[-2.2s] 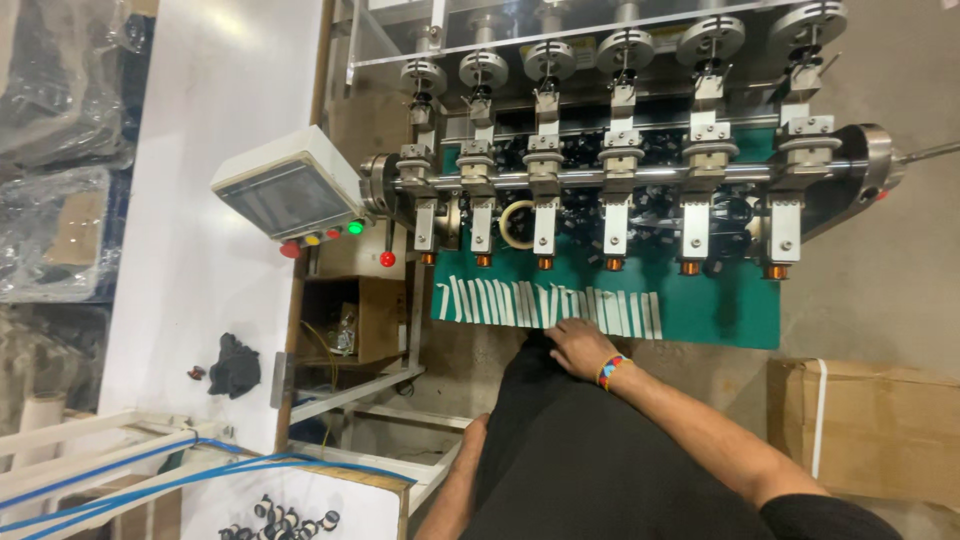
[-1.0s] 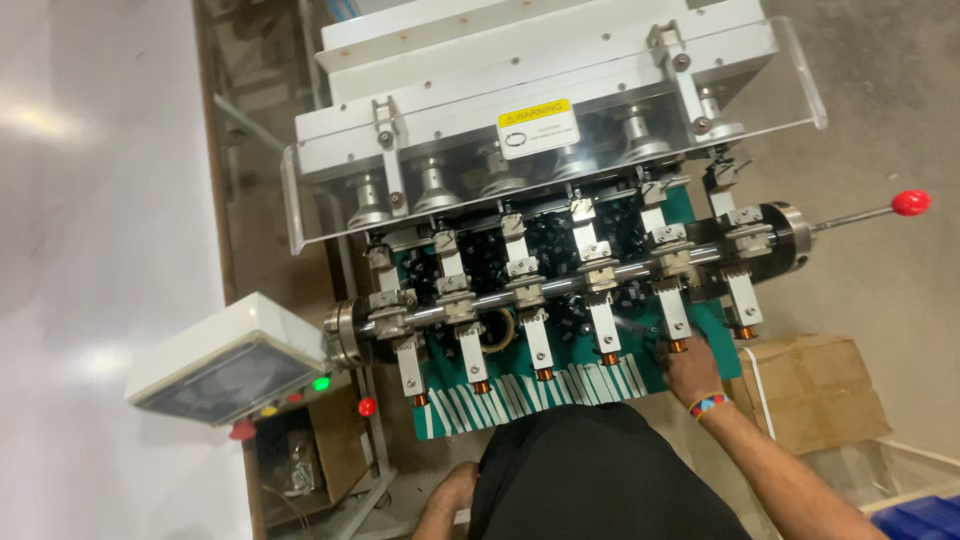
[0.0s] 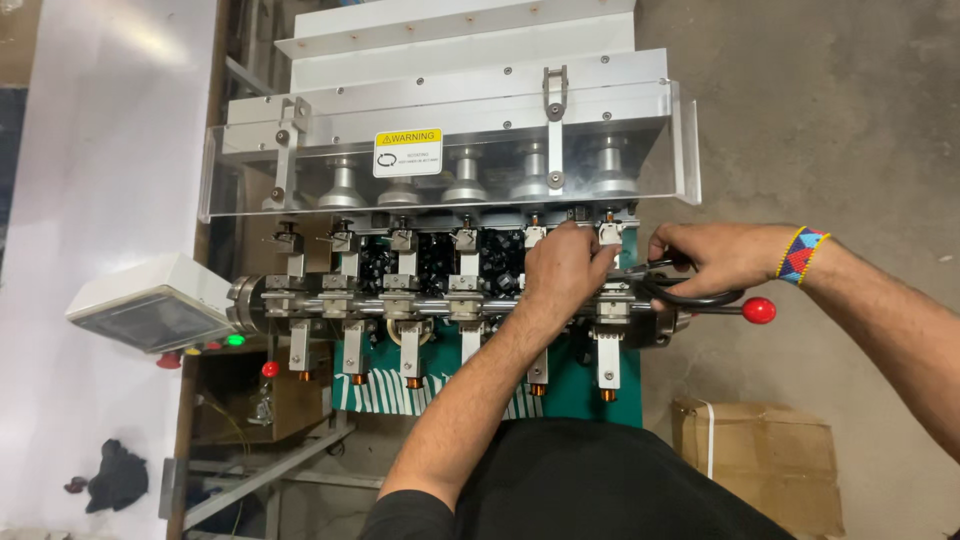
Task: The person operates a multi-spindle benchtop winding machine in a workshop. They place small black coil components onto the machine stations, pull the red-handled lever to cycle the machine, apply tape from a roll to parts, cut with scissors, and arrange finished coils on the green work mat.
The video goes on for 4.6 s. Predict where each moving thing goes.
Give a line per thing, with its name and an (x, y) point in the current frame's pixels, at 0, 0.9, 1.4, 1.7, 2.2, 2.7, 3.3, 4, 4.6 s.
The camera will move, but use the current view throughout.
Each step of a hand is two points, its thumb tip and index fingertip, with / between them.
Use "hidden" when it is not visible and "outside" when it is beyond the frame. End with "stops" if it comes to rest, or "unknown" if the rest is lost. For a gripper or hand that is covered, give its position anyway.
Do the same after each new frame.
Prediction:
black-handled scissors: (654, 279) (769, 300) (582, 290) (603, 312) (619, 339) (505, 298) (549, 359) (449, 286) (472, 340)
left hand: (612, 251)/(591, 255) (640, 255)/(629, 250) (534, 254)/(519, 260) (531, 240)/(522, 239) (541, 251)/(533, 246) (466, 247)/(457, 247) (501, 259)/(496, 262) (416, 252)/(408, 257) (450, 259)/(445, 260)
right hand: (659, 307)/(661, 259) (774, 318)/(761, 285) (594, 311)/(594, 265) (618, 336)/(607, 294) (633, 360)/(624, 317) (516, 317)/(516, 276) (562, 382)/(554, 336) (461, 310)/(461, 262) (478, 363)/(481, 319)

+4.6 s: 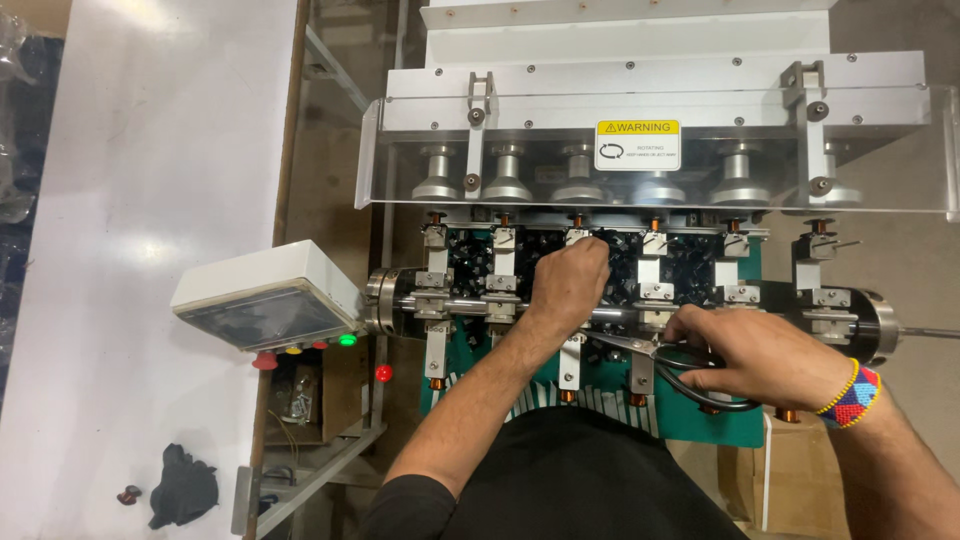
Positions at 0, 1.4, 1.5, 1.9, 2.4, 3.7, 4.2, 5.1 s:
black-handled scissors: (660, 354) (559, 333) (535, 301) (471, 288) (596, 433) hidden hidden hidden
copper-wound black coil: (787, 414) (787, 414) (787, 414) (787, 414) (787, 414) (787, 414) (787, 414) (756, 441)
left hand: (606, 262)/(599, 264) (510, 254)/(499, 254) (455, 234)/(448, 240) (434, 247)/(426, 248) (453, 258)/(450, 254) (770, 400)/(787, 385) (754, 442)/(733, 400) (716, 482)/(720, 459)
right hand: (676, 380)/(668, 331) (567, 362)/(561, 308) (545, 339)/(547, 282) (482, 310)/(485, 269) (615, 451)/(603, 421) (661, 450)/(655, 432) (748, 435)/(746, 422) (734, 411)/(712, 428)

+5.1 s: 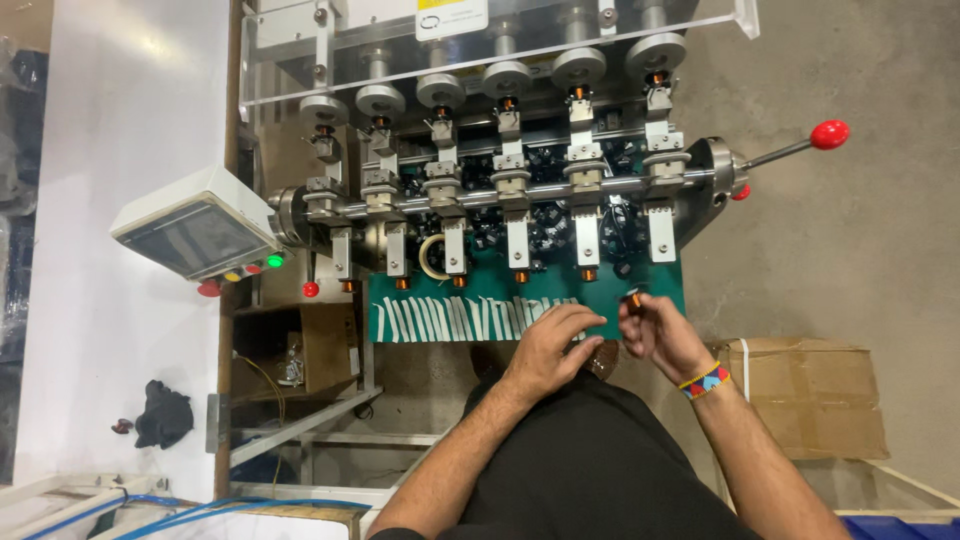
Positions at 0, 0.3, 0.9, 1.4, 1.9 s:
copper-wound black coil: (634, 303) (528, 354) (466, 370) (473, 341) (520, 313)
left hand: (599, 345)/(602, 323) (530, 370)/(546, 336) (480, 373)/(495, 350) (492, 352)/(500, 329) (530, 328)/(531, 300)
right hand: (643, 297)/(624, 316) (561, 332)/(553, 365) (511, 354)/(511, 367) (520, 342)/(522, 356) (536, 341)/(540, 351)

